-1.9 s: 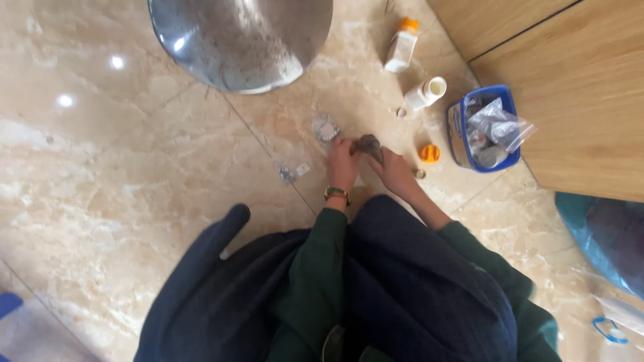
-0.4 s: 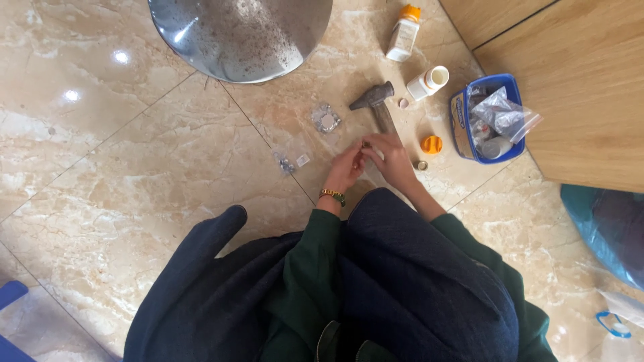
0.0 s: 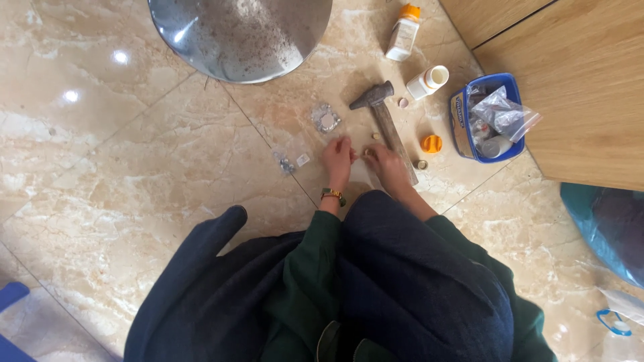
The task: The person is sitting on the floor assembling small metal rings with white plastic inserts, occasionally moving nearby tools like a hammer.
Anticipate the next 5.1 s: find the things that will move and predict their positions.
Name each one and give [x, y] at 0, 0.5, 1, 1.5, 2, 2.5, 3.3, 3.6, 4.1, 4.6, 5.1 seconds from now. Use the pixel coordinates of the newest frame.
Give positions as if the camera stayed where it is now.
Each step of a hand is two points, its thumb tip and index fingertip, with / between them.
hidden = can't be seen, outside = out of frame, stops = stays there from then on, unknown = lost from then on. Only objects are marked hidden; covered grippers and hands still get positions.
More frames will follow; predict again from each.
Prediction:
hollow brass cylinder mold: [366, 153] [374, 147] [377, 138] [382, 136] [371, 141] [374, 144] [351, 142] [351, 147] [352, 142] stops
left hand: [354, 140]/[358, 145] [352, 143]/[354, 142] [353, 141]/[356, 139] [357, 135]/[360, 132] [347, 137]/[350, 135] stops
right hand: [367, 150]/[371, 140] [370, 153]/[375, 146] [386, 136]/[377, 136] [393, 132]/[383, 129] [370, 145]/[376, 138] [380, 140]/[377, 137] [377, 141]/[374, 134] [355, 131]/[349, 121] [354, 131]/[355, 125] [351, 142]/[351, 139] [353, 144]/[353, 132]

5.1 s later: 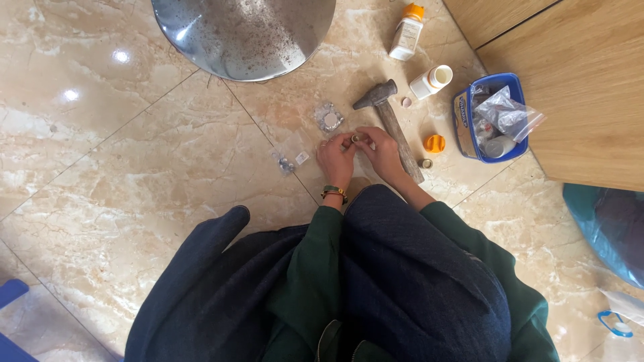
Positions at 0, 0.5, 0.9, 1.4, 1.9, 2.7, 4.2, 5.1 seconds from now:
small clear bag of metal parts with label: [290, 159] [290, 159] [290, 159] [299, 161] [346, 148] [345, 149] [345, 153] [307, 158]
left hand: [354, 145]/[353, 138] [355, 144]/[353, 138] [353, 148]/[350, 136] [302, 149]/[298, 153] [325, 135]/[326, 134] [338, 137]/[330, 143] [343, 152]/[346, 144] [315, 165]/[292, 140]
right hand: [356, 142]/[356, 130] [364, 150]/[350, 136] [361, 155]/[354, 135] [363, 144]/[359, 132] [361, 144]/[362, 149] [356, 149]/[356, 148] [359, 155]/[357, 147] [358, 154]/[355, 145]

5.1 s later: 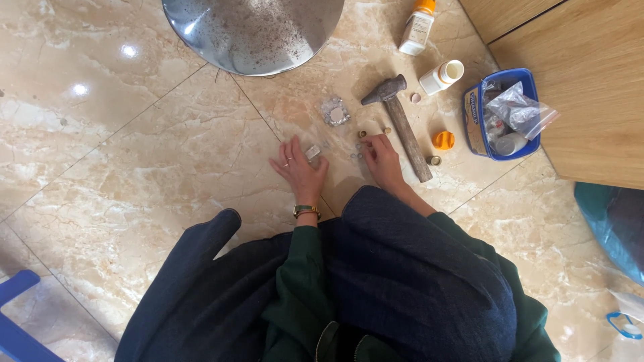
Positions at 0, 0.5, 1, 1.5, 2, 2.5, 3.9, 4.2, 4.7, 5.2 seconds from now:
small clear bag of metal parts with label: [313, 153] [337, 144] [339, 144] [341, 144] [341, 143] [335, 146] hidden hidden hidden hidden
left hand: [321, 160]/[298, 135] [334, 153]/[337, 140] [338, 154]/[333, 137] [339, 151]/[341, 137] [344, 152]/[343, 136] [343, 143]/[338, 137] [340, 133]/[339, 133] [348, 136]/[343, 134] [357, 133]/[357, 130] [360, 133]/[361, 130]
right hand: [364, 149]/[362, 141] [358, 155]/[353, 145] [353, 156]/[349, 145] [351, 156]/[348, 141] [353, 153]/[349, 143] [356, 147]/[356, 142] [366, 132]/[365, 127] [371, 132]/[370, 125] [375, 126]/[366, 122] [369, 131]/[369, 130]

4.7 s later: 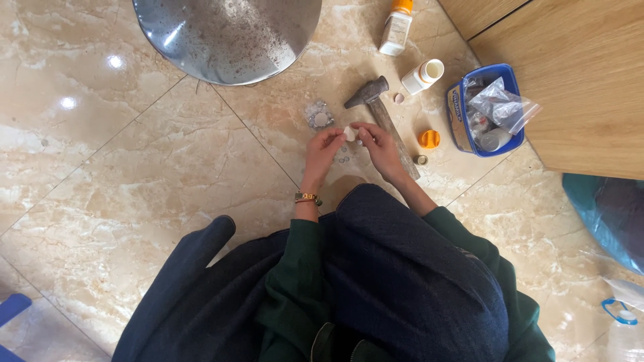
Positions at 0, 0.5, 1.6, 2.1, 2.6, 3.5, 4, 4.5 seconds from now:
right hand: [360, 129]/[352, 124] [354, 134]/[354, 133] [368, 143]/[365, 139] [356, 158]/[358, 152] [350, 153]/[348, 150] [349, 139]/[347, 135] [350, 139]/[347, 133] [354, 140]/[354, 135]

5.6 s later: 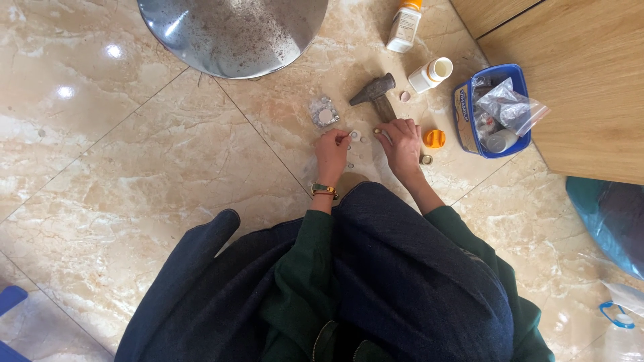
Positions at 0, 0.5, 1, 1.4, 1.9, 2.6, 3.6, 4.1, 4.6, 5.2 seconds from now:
small brass plunger: [377, 131] [357, 129] [356, 133] [355, 134] [354, 134] [357, 132] [355, 134] [354, 133] [360, 128] [368, 122]
right hand: [367, 129]/[368, 124] [355, 133]/[357, 127] [355, 135]/[355, 130] [355, 136]/[355, 132] [355, 135]/[354, 131] [357, 133]/[357, 128] [356, 135]/[355, 130] [356, 136]/[355, 131] [358, 127]/[359, 124] [374, 135]/[375, 127]

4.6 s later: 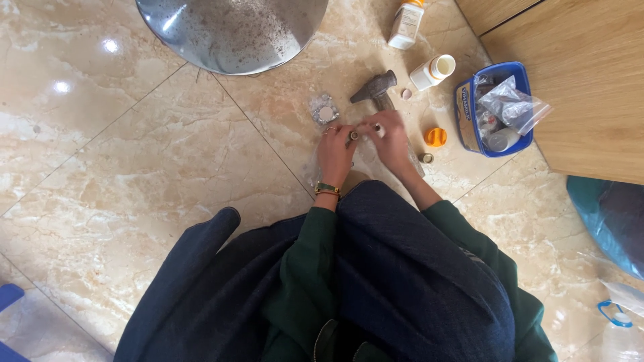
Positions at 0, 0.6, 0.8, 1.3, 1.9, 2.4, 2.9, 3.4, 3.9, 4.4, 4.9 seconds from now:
right hand: [360, 126]/[360, 123] [375, 134]/[376, 126] [367, 133]/[367, 129] [353, 138]/[350, 137] [352, 140]/[351, 139] [365, 137]/[362, 131] [364, 156]/[366, 155] [366, 154]/[368, 153] [353, 140]/[355, 140] stops

